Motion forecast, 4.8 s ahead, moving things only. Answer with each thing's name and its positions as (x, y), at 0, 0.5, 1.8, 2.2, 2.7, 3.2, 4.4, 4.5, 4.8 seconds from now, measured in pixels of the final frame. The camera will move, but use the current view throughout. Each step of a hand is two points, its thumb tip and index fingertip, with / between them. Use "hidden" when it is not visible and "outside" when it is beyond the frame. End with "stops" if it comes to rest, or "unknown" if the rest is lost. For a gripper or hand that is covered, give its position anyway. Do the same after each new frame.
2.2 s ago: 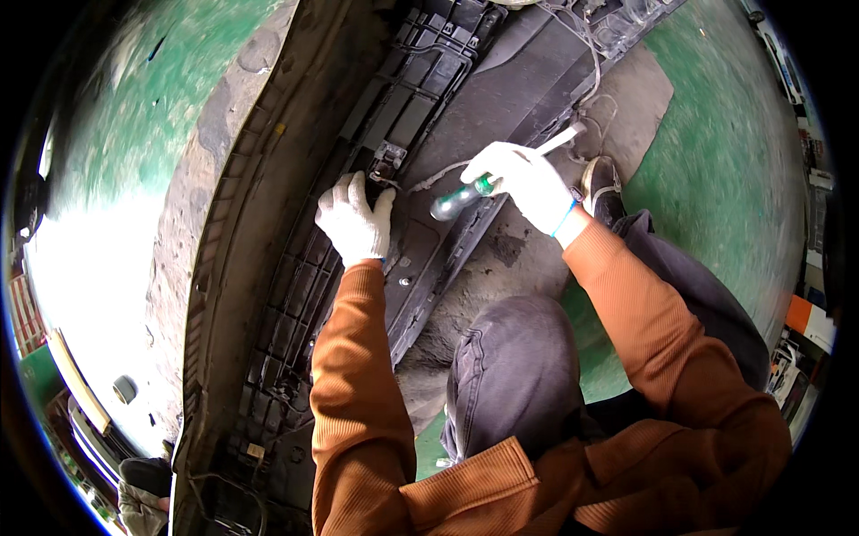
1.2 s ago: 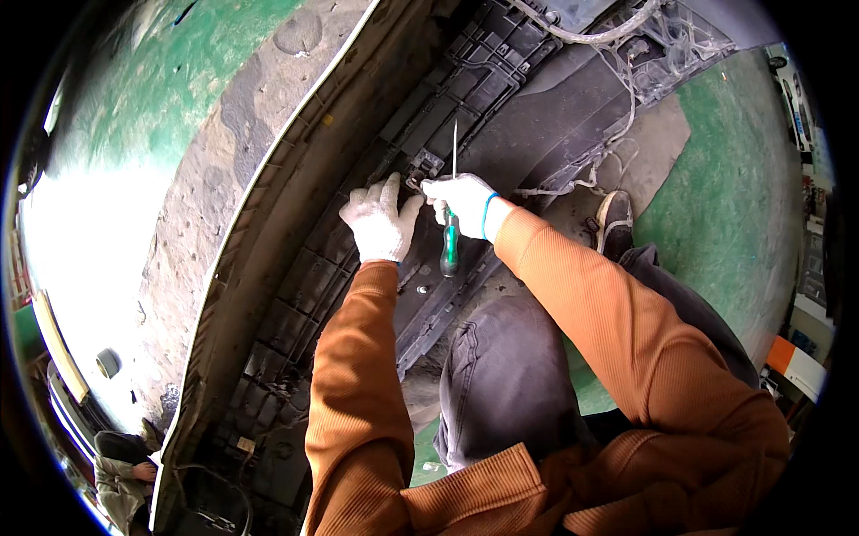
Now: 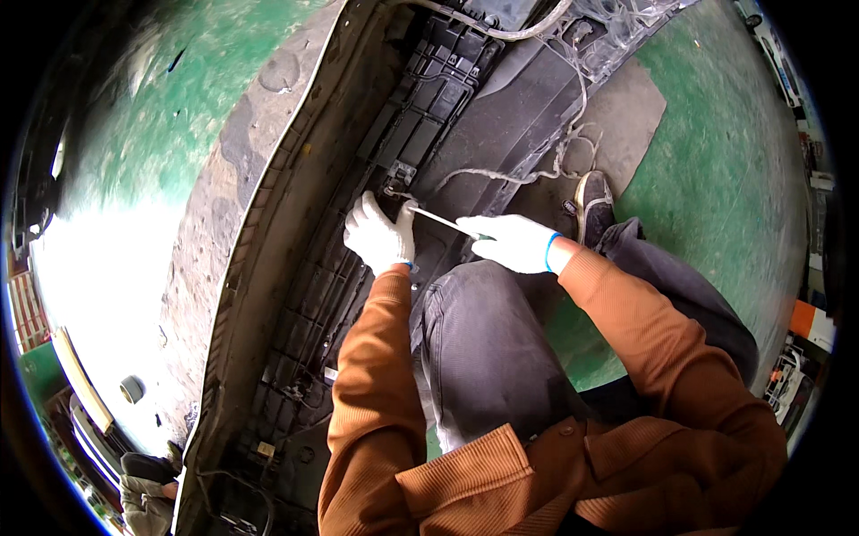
green-handled screwdriver: (474, 236) (461, 227) stops
left hand: (411, 205)/(372, 191) (387, 207)/(390, 207) (383, 194)/(398, 197) stops
right hand: (477, 245)/(466, 221) (461, 236)/(452, 217) (463, 233)/(454, 215) (459, 230)/(448, 213) (466, 233)/(454, 215) stops

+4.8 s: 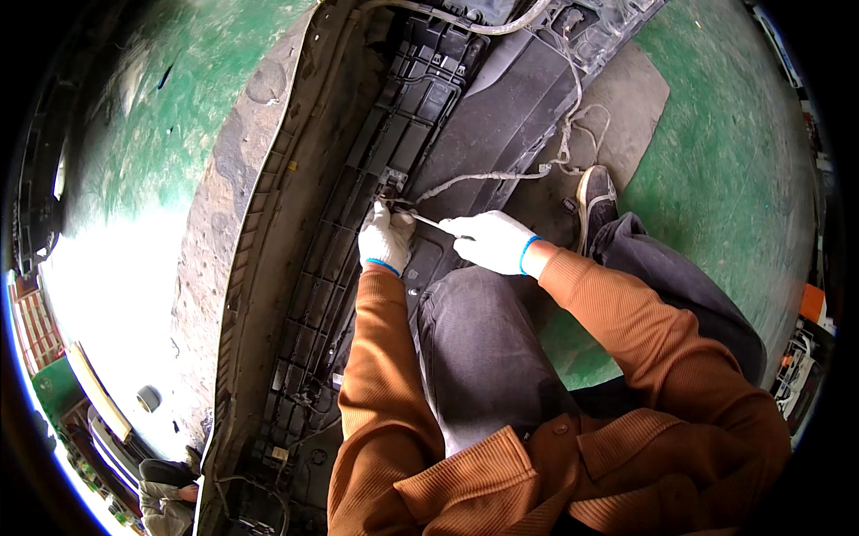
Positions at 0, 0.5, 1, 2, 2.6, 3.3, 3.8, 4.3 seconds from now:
green-handled screwdriver: (456, 234) (456, 236) (455, 235) (459, 231) (452, 232) (403, 166) (406, 157) (410, 170)
right hand: (460, 241)/(447, 222) (459, 241)/(444, 220) (458, 243)/(447, 225) (463, 239)/(448, 218) (458, 240)/(441, 222) (390, 180)/(383, 162) (393, 174)/(387, 158) (393, 181)/(386, 164)

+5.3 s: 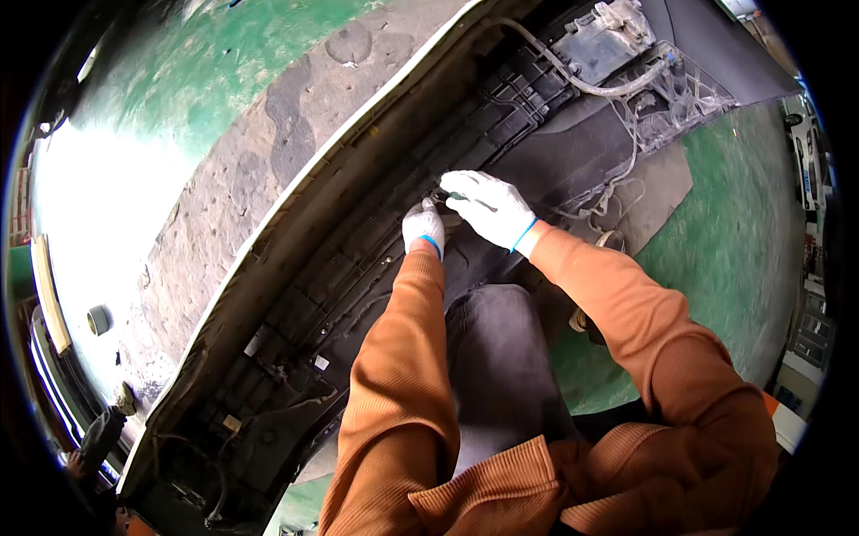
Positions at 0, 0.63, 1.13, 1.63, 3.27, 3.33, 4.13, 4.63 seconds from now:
green-handled screwdriver: (468, 200) (510, 162) (592, 240) (587, 289) hidden hidden hidden hidden
yellow heat gun: hidden hidden hidden hidden (562, 533) (562, 533) (563, 534) (579, 521)
left hand: (429, 196)/(439, 204) (424, 200)/(436, 206) (429, 212)/(422, 199) (455, 228)/(424, 198) (562, 423)/(560, 417) (569, 424)/(568, 419) (555, 461)/(562, 455) (573, 424)/(580, 433)
right hand: (451, 200)/(445, 182) (489, 171)/(492, 150) (580, 238)/(578, 229) (571, 303)/(573, 293) (375, 135)/(381, 125) (388, 134)/(391, 123) (407, 123)/(399, 124) (406, 233)/(397, 227)

